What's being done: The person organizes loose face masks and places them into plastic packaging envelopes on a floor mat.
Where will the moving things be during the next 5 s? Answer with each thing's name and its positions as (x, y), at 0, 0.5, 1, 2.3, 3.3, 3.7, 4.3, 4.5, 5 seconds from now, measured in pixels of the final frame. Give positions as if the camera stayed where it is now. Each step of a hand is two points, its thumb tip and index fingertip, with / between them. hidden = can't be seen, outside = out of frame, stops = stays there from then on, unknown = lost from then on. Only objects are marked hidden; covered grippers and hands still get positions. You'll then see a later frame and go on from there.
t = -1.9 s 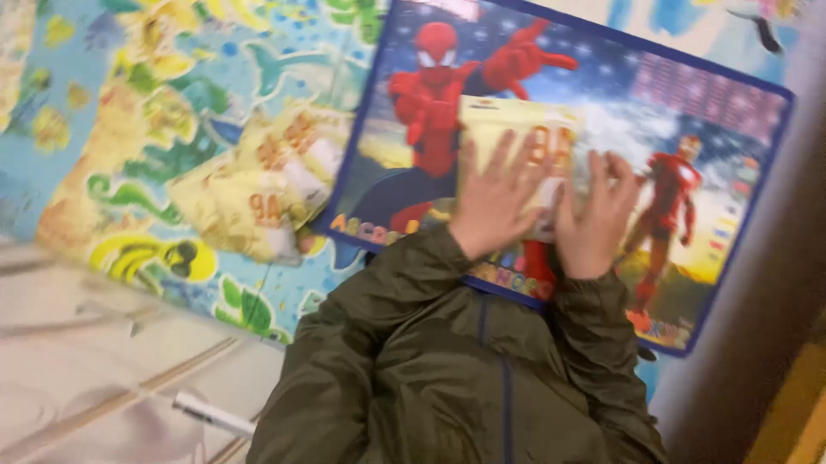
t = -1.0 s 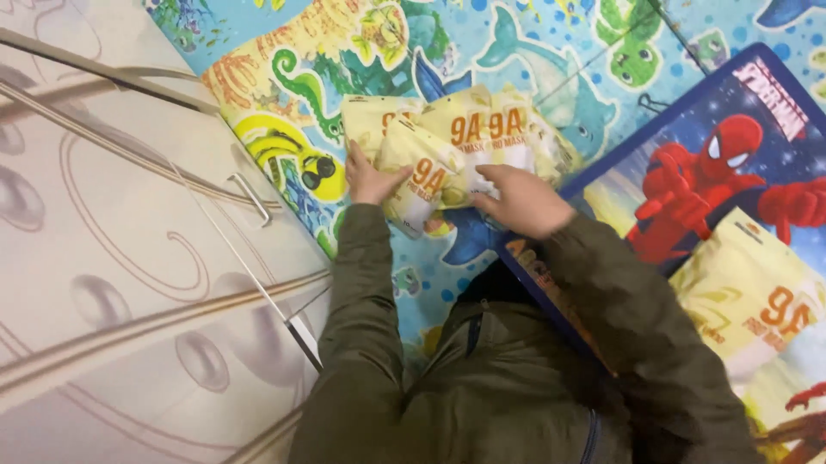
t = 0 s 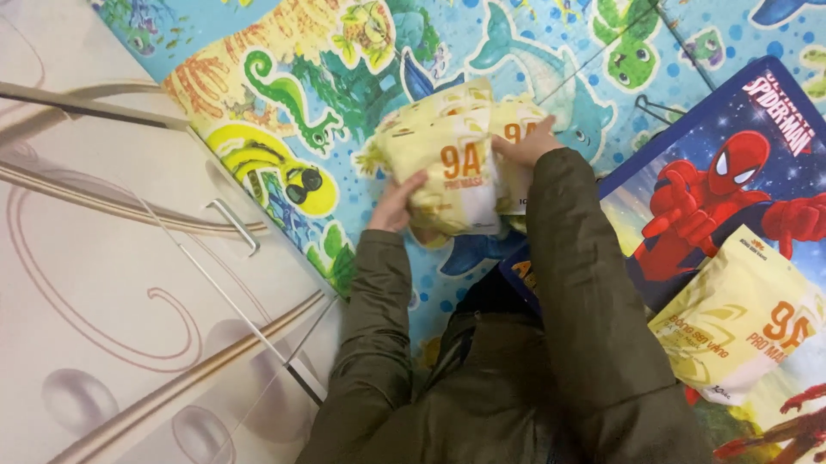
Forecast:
yellow 9A mask packet: (445, 174) (407, 199) (418, 206) (717, 404) (797, 410) outside outside outside outside
yellow 9A mask packet: (387, 126) (381, 130) (385, 143) (766, 261) outside outside stops
yellow 9A mask packet: (442, 121) (412, 111) (420, 120) hidden outside outside stops
yellow 9A mask packet: (516, 148) (464, 148) (466, 145) outside outside outside outside stops
yellow 9A mask packet: (590, 188) (590, 188) (501, 209) outside outside outside stops
left hand: (429, 173)/(415, 160) (393, 191)/(358, 155) (403, 212)/(390, 170) (632, 329)/(631, 274) (804, 343)/(769, 269) outside outside outside outside
right hand: (481, 148)/(555, 118) (507, 143)/(548, 125) (467, 142)/(476, 143) outside outside outside outside outside outside

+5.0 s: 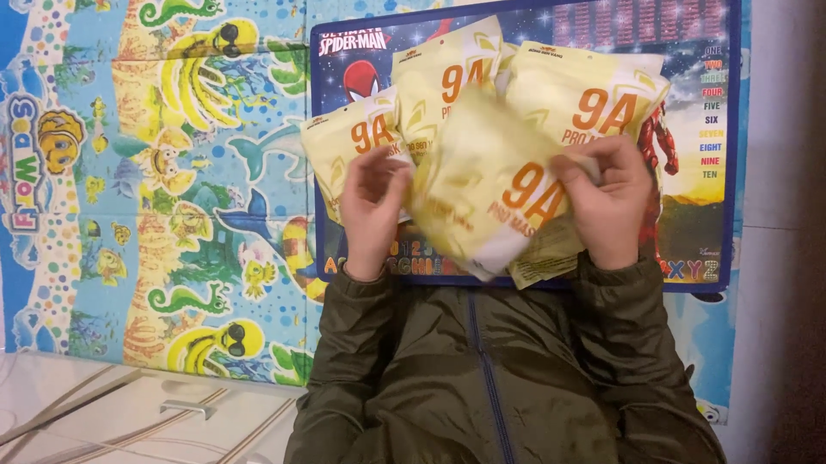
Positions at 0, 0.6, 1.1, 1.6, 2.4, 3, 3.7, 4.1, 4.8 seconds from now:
yellow 9A mask packet: (497, 187) (473, 240) (480, 226) (482, 227) (488, 229) (485, 250) (471, 219) (323, 95) (359, 92)
stack of white masks: hidden hidden hidden hidden hidden hidden (626, 207) (752, 55) (715, 43)
left hand: (406, 170)/(391, 148) (487, 191)/(477, 203) (510, 246)/(496, 258) (533, 251)/(512, 258) (518, 256)/(495, 268) (547, 299)/(531, 306) (385, 218)/(391, 240) (256, 117)/(249, 112) (320, 120)/(307, 108)
right hand: (552, 157)/(571, 153) (485, 234)/(483, 229) (511, 261)/(508, 243) (538, 251)/(537, 252) (557, 231)/(554, 234) (512, 279)/(517, 261) (595, 240)/(602, 189) (812, 57)/(817, 38) (750, 51)/(749, 75)

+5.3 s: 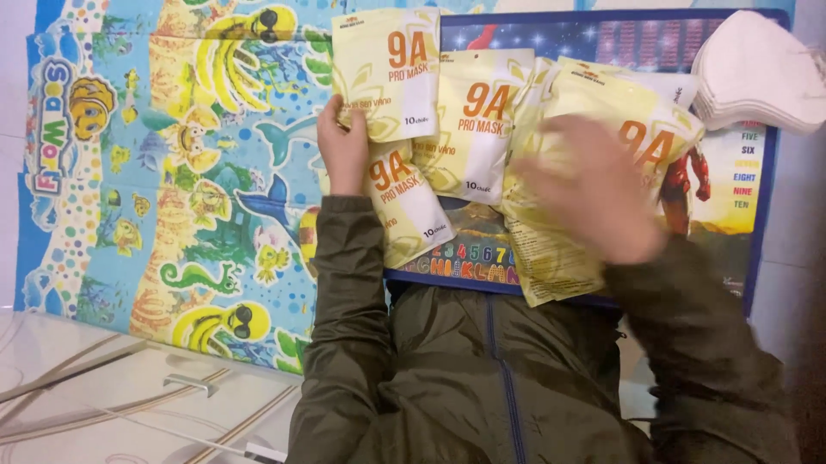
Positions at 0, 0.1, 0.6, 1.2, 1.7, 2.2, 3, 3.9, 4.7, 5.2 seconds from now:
yellow 9A mask packet: (387, 75) (386, 76) (375, 82) (381, 84) (405, 99) (412, 93) stops
yellow 9A mask packet: (407, 204) (407, 204) (407, 204) (404, 232) (400, 244) (535, 154) (493, 123) (530, 112) (521, 142) (550, 142)
yellow 9A mask packet: (478, 125) (469, 126) (462, 192) (569, 217) stops
left hand: (353, 110)/(337, 94) (355, 113)/(337, 97) (354, 127)/(327, 107) (370, 136)/(341, 105) (381, 152)/(362, 115) (400, 177)/(375, 123) (447, 211)/(435, 182) (504, 198)/(505, 195) (531, 197)/(541, 175) (523, 183)/(510, 218)
right hand: (538, 147)/(556, 117) (454, 146)/(476, 94) (464, 174)/(481, 143) (417, 186)/(418, 162) (391, 245)/(397, 174) (549, 187)/(670, 91) (518, 193)/(518, 201) (528, 189)/(525, 181) (546, 189)/(533, 190) (603, 135)/(593, 140)

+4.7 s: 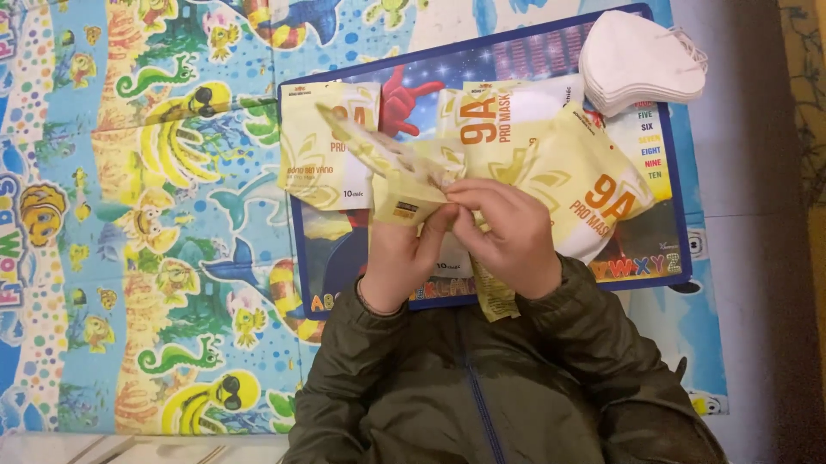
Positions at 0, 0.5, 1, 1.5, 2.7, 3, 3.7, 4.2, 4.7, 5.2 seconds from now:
yellow 9A mask packet: (403, 168) (425, 162) (440, 147) (442, 164) (257, 197) (308, 224) (323, 186) (320, 139) stops
yellow 9A mask packet: (445, 251) (445, 251) (445, 251) (445, 251) (445, 251) (445, 251) (445, 251) (445, 251) (392, 230) (326, 209)
stack of white masks: hidden hidden hidden hidden (676, 34) (616, 33) (583, 39) (581, 50) stops
left hand: (450, 209)/(454, 187) (438, 198)/(434, 232) (481, 228)/(479, 232) (396, 188)/(358, 157) (186, 223)/(193, 204) (238, 207)/(255, 194) (246, 201)/(265, 209) (284, 191)/(278, 190) (365, 208)/(338, 170) (353, 239)/(367, 192)
right hand: (459, 200)/(447, 203) (496, 142)/(487, 149) (449, 187)/(453, 139) (455, 194)/(460, 148) (702, 12)/outside (618, 30)/(631, 27) (643, 35)/(665, 31) (605, 156)/(615, 132) (448, 171)/(460, 167) (458, 219)/(466, 222)

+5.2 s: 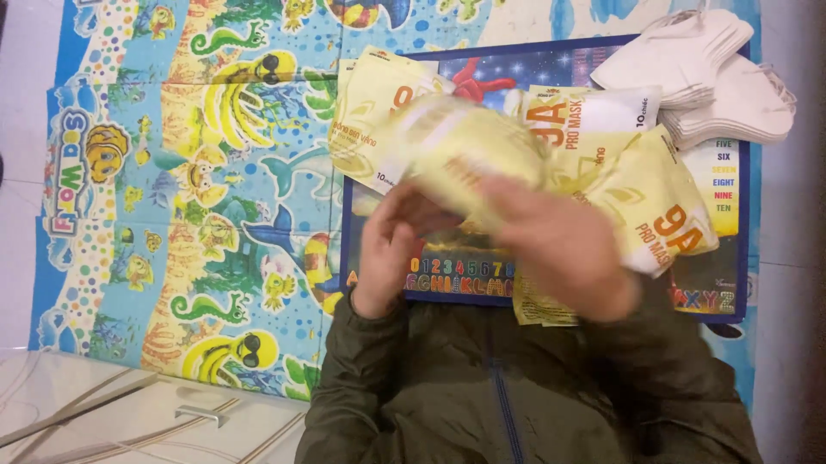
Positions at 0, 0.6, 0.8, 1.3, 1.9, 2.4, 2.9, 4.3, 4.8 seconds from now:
yellow 9A mask packet: (467, 155) (471, 163) (482, 185) (511, 191) (514, 197) (554, 191) (443, 184) (381, 124) (381, 124)
yellow 9A mask packet: (645, 206) (645, 206) (645, 206) (645, 206) (645, 206) (645, 206) (645, 206) (626, 231) (595, 248)
yellow 9A mask packet: (583, 131) (583, 131) (583, 131) (583, 131) (583, 131) (583, 131) (583, 131) (580, 151) (531, 160)
stack of white masks: hidden hidden hidden hidden hidden hidden (595, 183) (718, 141) (718, 141)
left hand: (415, 213)/(433, 170) (467, 211)/(469, 213) (482, 220)/(481, 224) (508, 235)/(507, 241) (510, 239)/(498, 256) (503, 256)/(506, 239) (353, 190)/(364, 191) (515, 196)/(496, 200) (464, 202)/(456, 213)
right hand: (524, 209)/(532, 213) (468, 232)/(473, 206) (498, 228)/(485, 214) (519, 224)/(512, 230) (533, 214)/(522, 203) (507, 237)/(530, 171) (552, 211)/(580, 166) (719, 210)/(728, 196) (678, 250)/(687, 256)

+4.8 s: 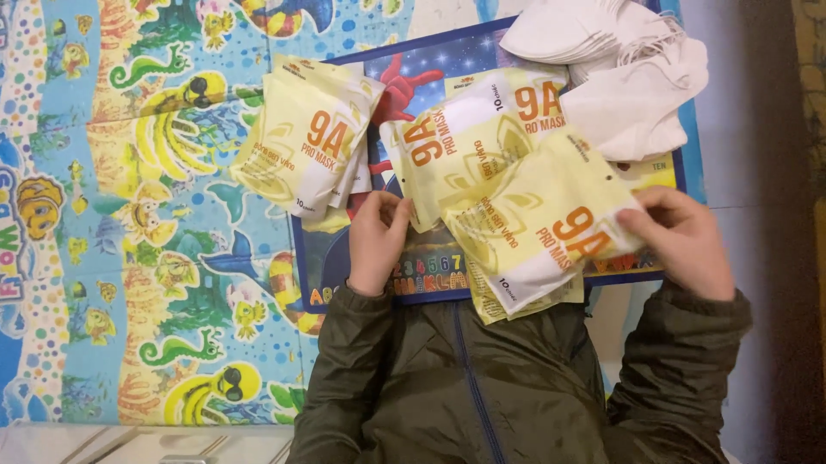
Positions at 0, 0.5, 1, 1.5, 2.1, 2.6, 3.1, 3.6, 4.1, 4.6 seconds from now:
yellow 9A mask packet: (545, 226) (458, 139) (467, 150) (429, 147) (436, 149) (456, 148) (474, 163) (481, 185) (475, 177) (202, 134)
yellow 9A mask packet: (458, 152) (464, 142) (475, 122) stops
left hand: (410, 202)/(405, 214) (452, 220)/(453, 200) (456, 224)/(462, 215) (458, 218)/(470, 213) (487, 201)/(488, 215) (474, 217)/(456, 252) (511, 255)/(493, 273) (430, 209)/(355, 126) (371, 186)/(384, 188) (140, 188)/(160, 192)
right hand: (622, 215)/(631, 219) (448, 245)/(448, 241) (454, 237)/(465, 209) (473, 216)/(468, 200) (486, 199)/(487, 203) (545, 159)/(533, 168) (493, 183)/(526, 132) (489, 181)/(513, 140) (478, 191)/(496, 148) (593, 171)/(595, 142)

